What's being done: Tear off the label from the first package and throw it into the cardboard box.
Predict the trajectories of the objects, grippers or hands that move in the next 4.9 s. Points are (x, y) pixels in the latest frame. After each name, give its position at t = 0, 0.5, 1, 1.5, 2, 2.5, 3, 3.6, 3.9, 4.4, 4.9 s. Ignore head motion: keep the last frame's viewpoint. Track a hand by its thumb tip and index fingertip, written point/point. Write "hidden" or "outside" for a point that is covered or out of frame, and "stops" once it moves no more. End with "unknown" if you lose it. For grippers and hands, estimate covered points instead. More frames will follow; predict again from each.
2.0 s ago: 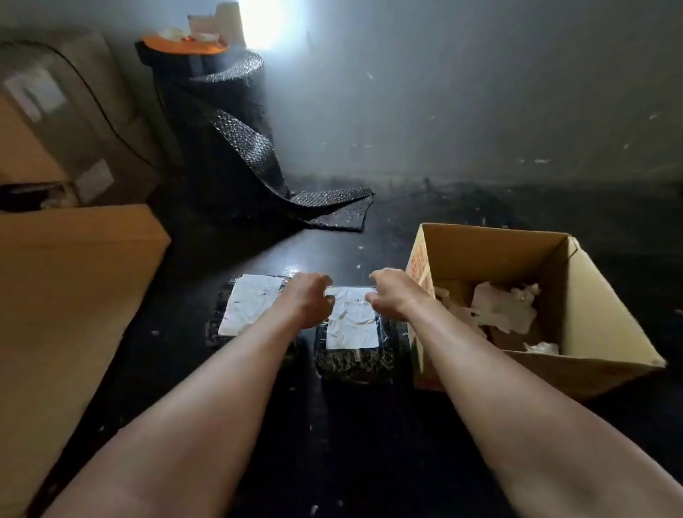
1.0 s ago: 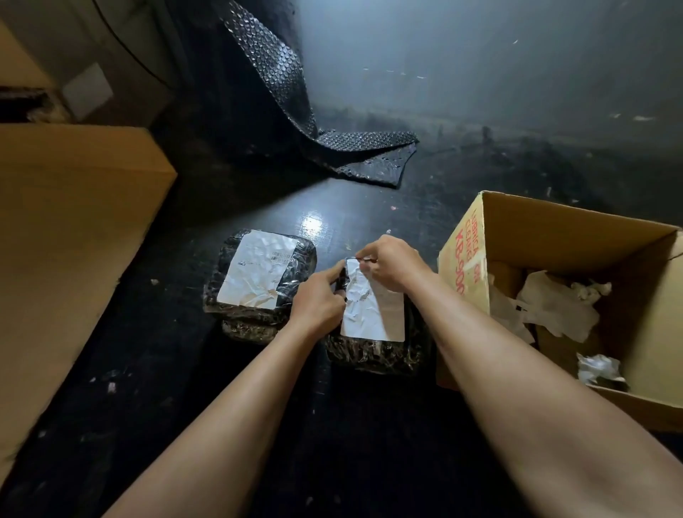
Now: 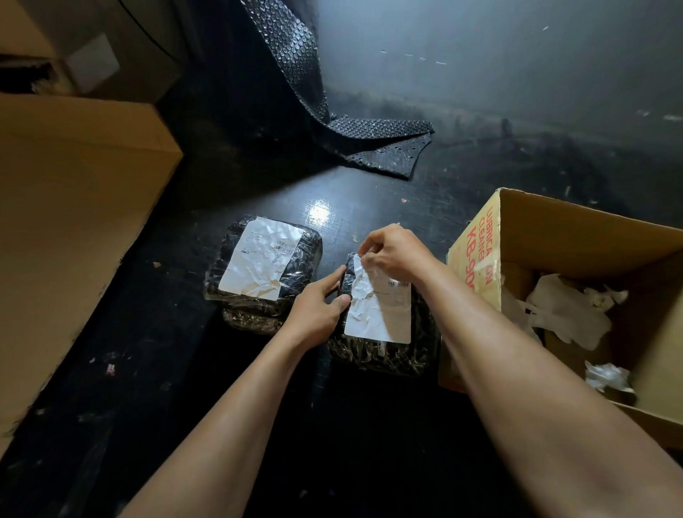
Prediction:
white shipping label: (380, 302) (381, 305) (382, 308) (383, 305) (383, 305) (384, 307) (384, 313) stops
left hand: (350, 299)/(344, 266) (349, 297)/(350, 261) (349, 296)/(354, 257) (352, 297)/(362, 252) (348, 298)/(356, 255) (360, 300)/(357, 256) stops
right hand: (364, 259)/(359, 257) (379, 262)/(369, 261) (380, 265)/(372, 266) (369, 265)/(366, 262) (379, 260)/(372, 258) (381, 264)/(377, 260) (389, 271)/(382, 267) (393, 267)/(385, 267) (396, 271)/(387, 271) (405, 280)/(392, 282) (409, 278)/(397, 276)

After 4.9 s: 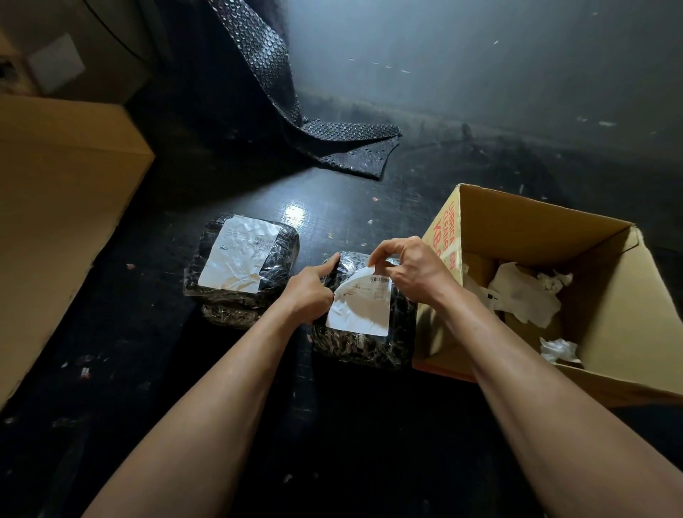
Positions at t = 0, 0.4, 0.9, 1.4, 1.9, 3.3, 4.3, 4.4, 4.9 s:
white shipping label: (361, 302) (367, 302) (365, 301) (365, 300) (366, 305) (366, 309) (368, 313) (370, 313) (370, 320)
left hand: (320, 294)/(337, 248) (329, 292)/(349, 245) (336, 300)/(350, 252) (330, 300)/(345, 254) (331, 298)/(353, 253) (334, 303)/(349, 253) (331, 299)/(347, 254) (329, 298)/(347, 253) (327, 295)/(355, 255)
right hand: (381, 266)/(370, 265) (387, 268)/(371, 260) (384, 266)/(370, 250) (377, 261)/(375, 260) (386, 272)/(377, 265) (388, 281)/(383, 275) (397, 288)/(391, 279) (399, 288)/(393, 280) (401, 298)/(397, 289)

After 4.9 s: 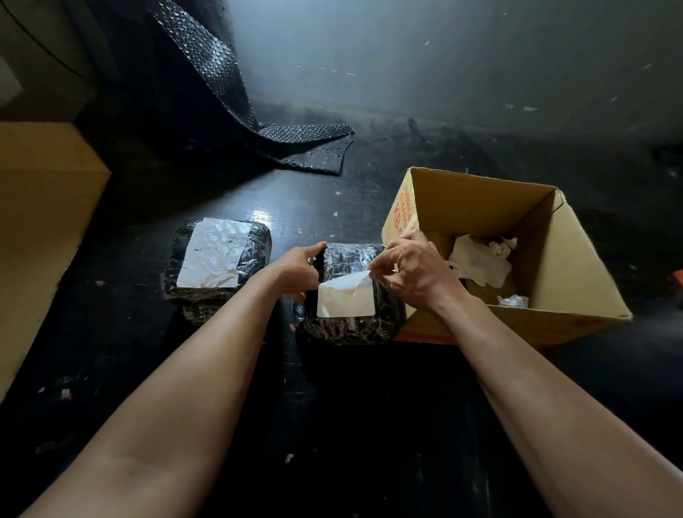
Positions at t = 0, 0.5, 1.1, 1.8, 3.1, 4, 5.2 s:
white shipping label: (347, 294) (349, 295) (352, 294) (353, 300) (339, 297) (351, 303) (443, 234)
left hand: (304, 281)/(326, 242) (337, 271)/(329, 241) (337, 269)/(328, 241) (335, 280)/(324, 248) (337, 274)/(311, 240) (333, 275)/(310, 242) (349, 266)/(328, 244)
right hand: (372, 270)/(367, 263) (378, 276)/(372, 269) (382, 271)/(372, 265) (384, 283)/(379, 278) (375, 282)/(367, 281) (387, 287)/(378, 285) (484, 206)/(491, 196)

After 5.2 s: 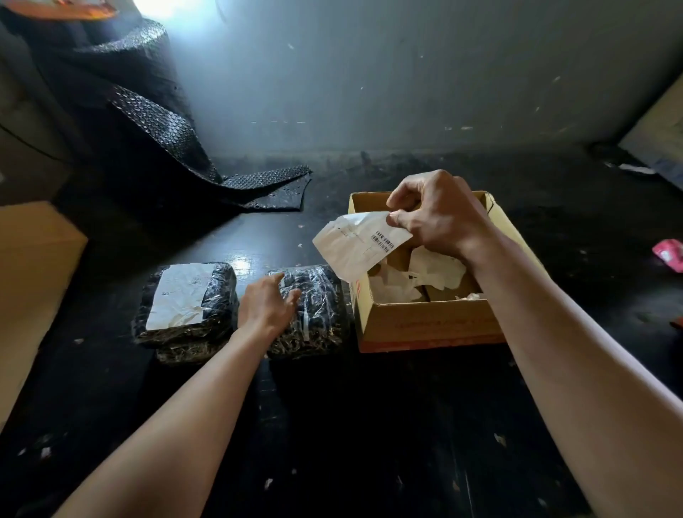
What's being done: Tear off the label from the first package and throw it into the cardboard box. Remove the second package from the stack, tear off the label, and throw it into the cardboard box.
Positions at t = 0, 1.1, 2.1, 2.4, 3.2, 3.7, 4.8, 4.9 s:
black plastic-wrapped package: (306, 310) (306, 310) (306, 310) (306, 310) (302, 308) (298, 325) (310, 426) (311, 425)
white shipping label: (359, 244) (406, 280) (415, 287) stops
left hand: (302, 287)/(282, 270) (373, 264)/(359, 239) (364, 267)/(349, 246) (288, 332)/(291, 324) (272, 403)/(252, 366) (272, 405)/(253, 367) (255, 413)/(244, 381) (254, 415)/(243, 384)
right hand: (386, 215)/(392, 206) (422, 259)/(420, 261) (397, 237)/(399, 230) (332, 274)/(336, 260) (309, 324)/(351, 302) (318, 343)/(338, 315) (337, 455)/(361, 409) (337, 454)/(360, 407)

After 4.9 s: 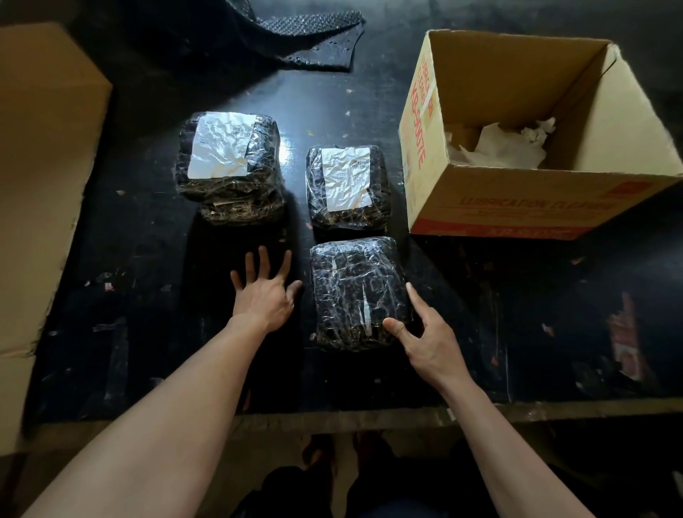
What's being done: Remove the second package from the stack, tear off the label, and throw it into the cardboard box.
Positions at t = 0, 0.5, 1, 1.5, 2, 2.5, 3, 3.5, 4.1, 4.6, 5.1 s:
left hand: (299, 279)/(287, 251) (295, 272)/(286, 250) (330, 189)/(326, 173) (321, 174)/(323, 165) (319, 175)/(320, 152) (314, 180)/(312, 141) (322, 175)/(308, 151) (324, 171)/(309, 154) stops
right hand: (386, 317)/(411, 280) (386, 302)/(404, 278) (364, 186)/(371, 170) (367, 155)/(363, 151) (362, 149)/(358, 147) (332, 151)/(326, 152) (334, 156)/(333, 151) (337, 154)/(335, 150) (337, 148)/(335, 149) (358, 142)/(334, 147) (332, 151)/(330, 150)

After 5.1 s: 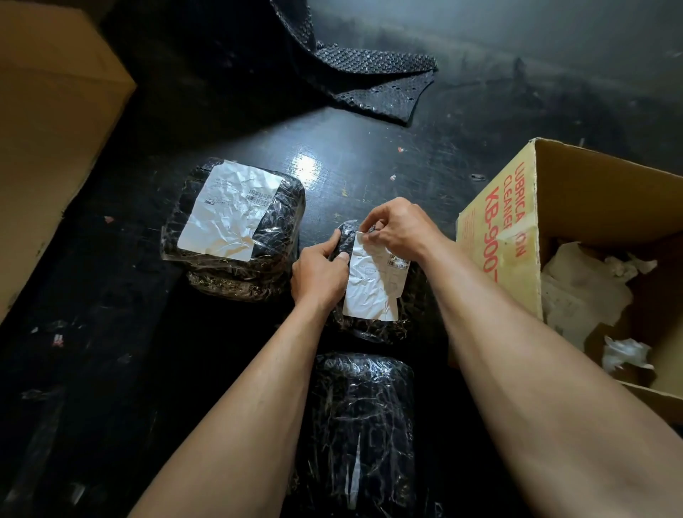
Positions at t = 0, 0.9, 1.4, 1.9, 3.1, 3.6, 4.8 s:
white shipping label: (376, 279) (376, 279) (374, 287) (373, 287) (377, 290) (376, 293) (380, 298)
right hand: (363, 234)/(362, 232) (366, 248)/(360, 226) (374, 250)/(368, 253) (358, 259)/(353, 244) (376, 256)/(370, 265) (373, 262)/(373, 266) (386, 275)/(384, 283)

